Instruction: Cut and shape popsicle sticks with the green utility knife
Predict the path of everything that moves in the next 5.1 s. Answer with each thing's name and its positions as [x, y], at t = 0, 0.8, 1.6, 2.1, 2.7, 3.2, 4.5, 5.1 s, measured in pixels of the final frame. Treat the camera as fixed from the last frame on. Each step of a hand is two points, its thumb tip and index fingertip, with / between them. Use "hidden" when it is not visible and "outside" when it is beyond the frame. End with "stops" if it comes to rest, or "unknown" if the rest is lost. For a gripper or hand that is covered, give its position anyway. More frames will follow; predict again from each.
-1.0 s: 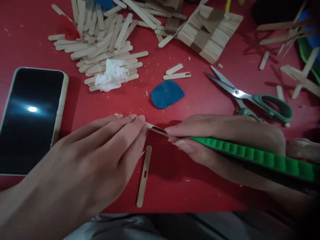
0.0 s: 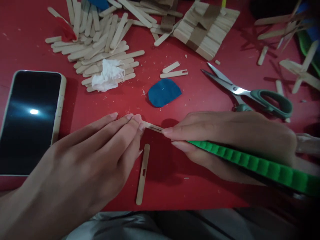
green utility knife: [240, 160] [241, 160] [244, 145] [246, 142] [276, 159] hidden hidden hidden
plain wooden popsicle stick: [146, 125] [147, 126] [147, 124] [146, 123] [150, 122] [148, 130] [152, 123] [153, 122]
left hand: [126, 153]/[145, 138] [121, 154]/[144, 140] [126, 156]/[147, 136] [128, 148]/[148, 133] [131, 150]/[137, 138] [128, 141]/[148, 122] [155, 147]/[167, 116] [152, 145]/[167, 113]
right hand: [178, 143]/[160, 143] [184, 146]/[165, 141] [183, 135]/[171, 136] [189, 139]/[174, 132] [191, 135]/[178, 130] [215, 159]/[194, 149] [168, 111]/[176, 137] [164, 113]/[174, 136]

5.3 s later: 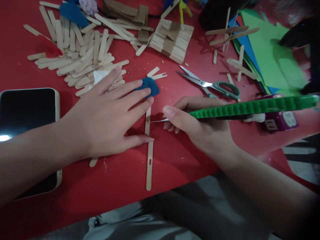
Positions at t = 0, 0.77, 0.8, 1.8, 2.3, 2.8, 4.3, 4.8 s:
green utility knife: [239, 109] [240, 109] [240, 109] [243, 115] [242, 113] [242, 117] [241, 111] [241, 111]
left hand: [152, 137]/[158, 110] [156, 136]/[161, 105] [156, 136]/[160, 104] [157, 137]/[158, 103] [155, 137]/[161, 103] stops
right hand: [159, 107]/[167, 125] [158, 107]/[169, 125] [159, 107]/[169, 125] [165, 108]/[176, 130] [161, 109]/[173, 128] [162, 112]/[176, 130] [160, 109]/[174, 127] [161, 109]/[173, 126]

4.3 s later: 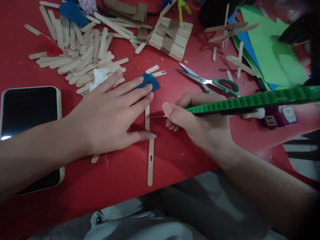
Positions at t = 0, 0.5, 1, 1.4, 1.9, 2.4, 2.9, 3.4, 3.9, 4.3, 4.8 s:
green utility knife: [239, 104] [238, 103] [238, 104] [240, 103] [241, 105] [242, 103] [240, 105] [240, 105] [239, 105] [241, 111] [242, 111]

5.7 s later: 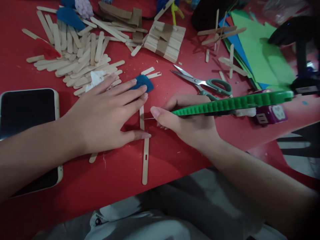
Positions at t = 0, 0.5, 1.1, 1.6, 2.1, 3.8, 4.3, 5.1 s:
green utility knife: [222, 106] [224, 106] [223, 91] [223, 100] [233, 96] hidden [237, 89] [218, 96]
right hand: [150, 109]/[162, 122] [149, 108]/[166, 122] [175, 75]/[177, 110] [151, 104]/[166, 124] [168, 92]/[175, 112] unknown

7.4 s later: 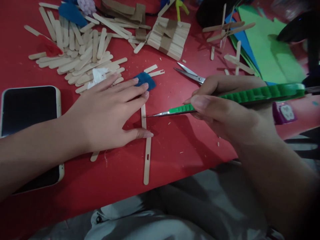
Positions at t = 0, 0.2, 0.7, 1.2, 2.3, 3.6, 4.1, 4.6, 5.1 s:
green utility knife: [230, 99] [233, 101] [235, 101] [239, 113] [231, 146] [230, 144] [230, 145] [231, 146] [231, 149]
left hand: [151, 131]/[155, 99] [150, 130]/[155, 100] [150, 131]/[155, 99] [152, 126]/[146, 97] [151, 128]/[155, 104] [152, 128]/[153, 102] [152, 128]/[152, 100] [140, 121]/[146, 99] [138, 104]/[145, 100]
right hand: [190, 97]/[203, 112] [189, 102]/[201, 113] [191, 102]/[205, 115] [174, 108]/[189, 109] [171, 133]/[184, 138] [176, 124]/[180, 131] unknown

